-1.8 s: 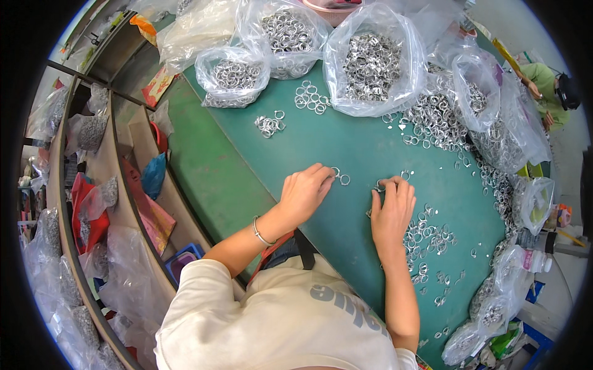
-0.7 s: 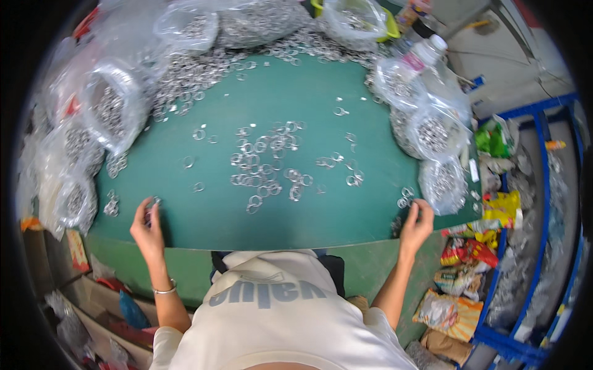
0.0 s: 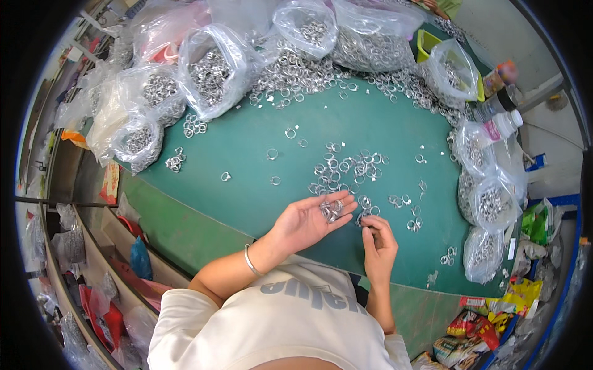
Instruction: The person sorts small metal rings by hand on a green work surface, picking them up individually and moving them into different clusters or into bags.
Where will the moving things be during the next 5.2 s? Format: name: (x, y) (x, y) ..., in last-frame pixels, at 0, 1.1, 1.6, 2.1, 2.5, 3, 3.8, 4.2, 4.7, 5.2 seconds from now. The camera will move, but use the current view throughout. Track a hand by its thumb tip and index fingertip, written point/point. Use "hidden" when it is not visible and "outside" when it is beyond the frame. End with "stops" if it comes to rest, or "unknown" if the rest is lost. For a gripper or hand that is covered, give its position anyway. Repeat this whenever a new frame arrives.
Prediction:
handful of silver rings: (331, 210) (486, 168) hidden hidden hidden hidden hidden hidden hidden hidden
silver ring: hidden hidden hidden hidden hidden hidden (349, 245) (245, 200) (193, 119) hidden
left hand: (323, 194)/(346, 192) (493, 157)/(497, 165) (496, 178)/(499, 178) (353, 222)/(365, 207) (361, 233)/(381, 212) (357, 233)/(375, 213) (350, 238)/(361, 241) (253, 200)/(253, 193) (200, 129)/(195, 118) (293, 181)/(296, 157)
right hand: (365, 228)/(364, 219) (384, 245)/(388, 240) (386, 242)/(393, 236) (401, 220)/(413, 203) (404, 236)/(414, 221) (394, 223)/(398, 207) (361, 248)/(365, 240) (362, 232)/(366, 217) (386, 223)/(388, 212) (328, 194)/(329, 164)

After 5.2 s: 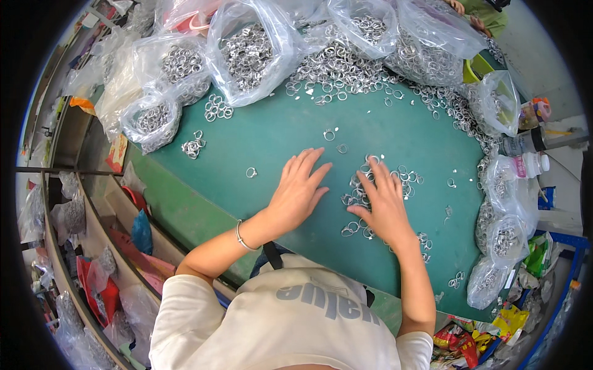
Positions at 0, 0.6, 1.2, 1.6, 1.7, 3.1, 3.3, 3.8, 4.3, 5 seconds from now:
small bunch of silver rings: hidden hidden hidden hidden (348, 194) (329, 240) (335, 235) (347, 222) (359, 210) (355, 222)
left hand: (322, 187)/(329, 162) (323, 209)/(337, 199) (351, 207)/(361, 196) (376, 203)/(381, 196) (365, 197)/(368, 192) (340, 224)/(332, 242) (377, 225)/(371, 224) (382, 229)/(385, 218) (368, 214)/(368, 210) (376, 219)/(375, 211)
right hand: (355, 204)/(361, 173) (376, 232)/(381, 217) (400, 202)/(402, 199) (413, 211)/(418, 203) (401, 225)/(407, 215) (414, 254)/(409, 249) (422, 249)/(422, 243) (406, 232)/(413, 226) (405, 229)/(413, 228) (440, 221)/(437, 221)

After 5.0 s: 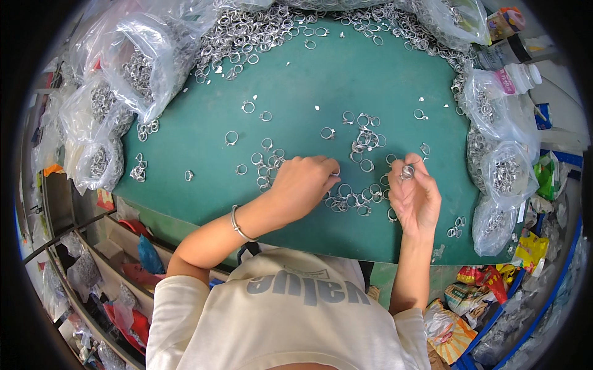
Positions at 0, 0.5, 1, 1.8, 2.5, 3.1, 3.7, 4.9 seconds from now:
small bunch of silver rings: (306, 193) (301, 206) (309, 216) (179, 179) stops
silver ring: (408, 172) (379, 165) hidden hidden hidden hidden hidden hidden
left hand: (337, 181)/(333, 172) (320, 185)/(335, 192) (319, 200)/(338, 193) (195, 174)/(196, 165) (252, 188)/(250, 167) (326, 209)/(336, 195) (302, 204)/(309, 189) (288, 212)/(290, 188)
right hand: (414, 169)/(410, 168) (376, 170)/(386, 161) (385, 161)/(390, 164) (301, 211)/(298, 205) (376, 185)/(382, 172) (357, 205)/(363, 191) (367, 157)/(372, 148) (321, 217)/(320, 207)

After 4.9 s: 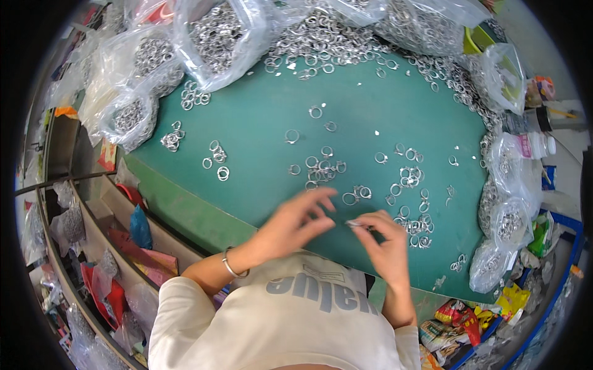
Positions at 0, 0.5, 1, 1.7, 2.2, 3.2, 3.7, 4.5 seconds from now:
silver ring: (352, 223) (211, 103) hidden hidden hidden hidden hidden hidden
interlocked silver rings: hidden hidden hidden hidden (372, 210) (378, 213) (392, 212) (477, 199)
left hand: (327, 220)/(334, 198) (217, 107)/(218, 94) (191, 107)/(185, 93) (335, 200)/(343, 178) (363, 218)/(377, 204) (378, 206)/(381, 209) (386, 205)/(392, 195) (356, 180)/(357, 173)
right hand: (354, 231)/(356, 222) (397, 163)/(408, 132) (396, 205)/(404, 181) (377, 210)/(385, 198) (370, 217)/(374, 210) (390, 224)/(385, 200) (397, 220)/(395, 197) (478, 204)/(480, 199)

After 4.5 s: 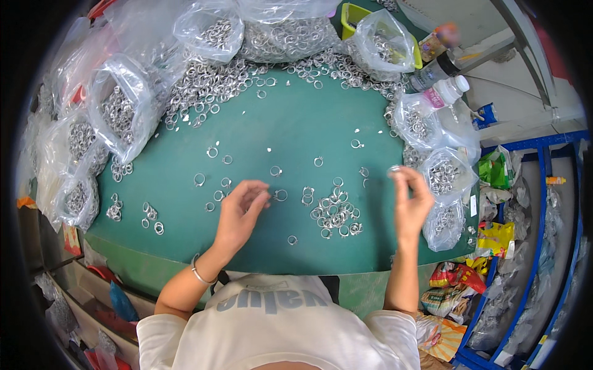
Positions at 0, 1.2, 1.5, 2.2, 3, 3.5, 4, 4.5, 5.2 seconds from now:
silver ring: hidden (325, 221) (372, 208) (382, 194) stops
tangled silver rings: hidden hidden hidden hidden (356, 212) (367, 208) (363, 215) (352, 219) (343, 232)
left hand: (267, 197)/(268, 190) (302, 224)/(316, 210) (293, 217)/(300, 206) (286, 212)/(295, 201) (327, 180)/(337, 167) (366, 219)/(371, 195) (356, 212)/(358, 209) (349, 215)/(353, 208) (333, 200)/(334, 203)
right hand: (397, 174)/(398, 168) (327, 232)/(329, 215) (371, 215)/(373, 202) (373, 224)/(373, 213) (362, 214)/(364, 212) (372, 206)/(369, 200) (368, 216)/(368, 208) (356, 222)/(357, 217) (350, 228)/(349, 225)

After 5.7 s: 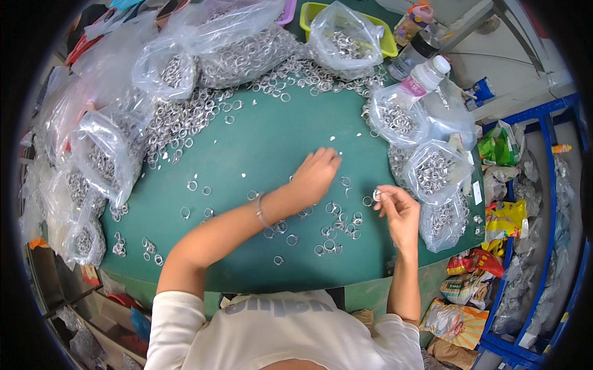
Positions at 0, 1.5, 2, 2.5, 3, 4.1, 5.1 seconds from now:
left hand: (330, 170)/(338, 161) (317, 228)/(319, 222) (323, 218)/(324, 212) (319, 220)/(326, 214) (326, 227)/(336, 220) (285, 261)/(294, 244) (276, 261)/(285, 247)
right hand: (381, 195)/(377, 188) (344, 223)/(348, 218) (337, 228)/(340, 222) (338, 225)/(339, 219) (336, 230)/(338, 226) (313, 264)/(315, 239) (316, 264)/(316, 252)

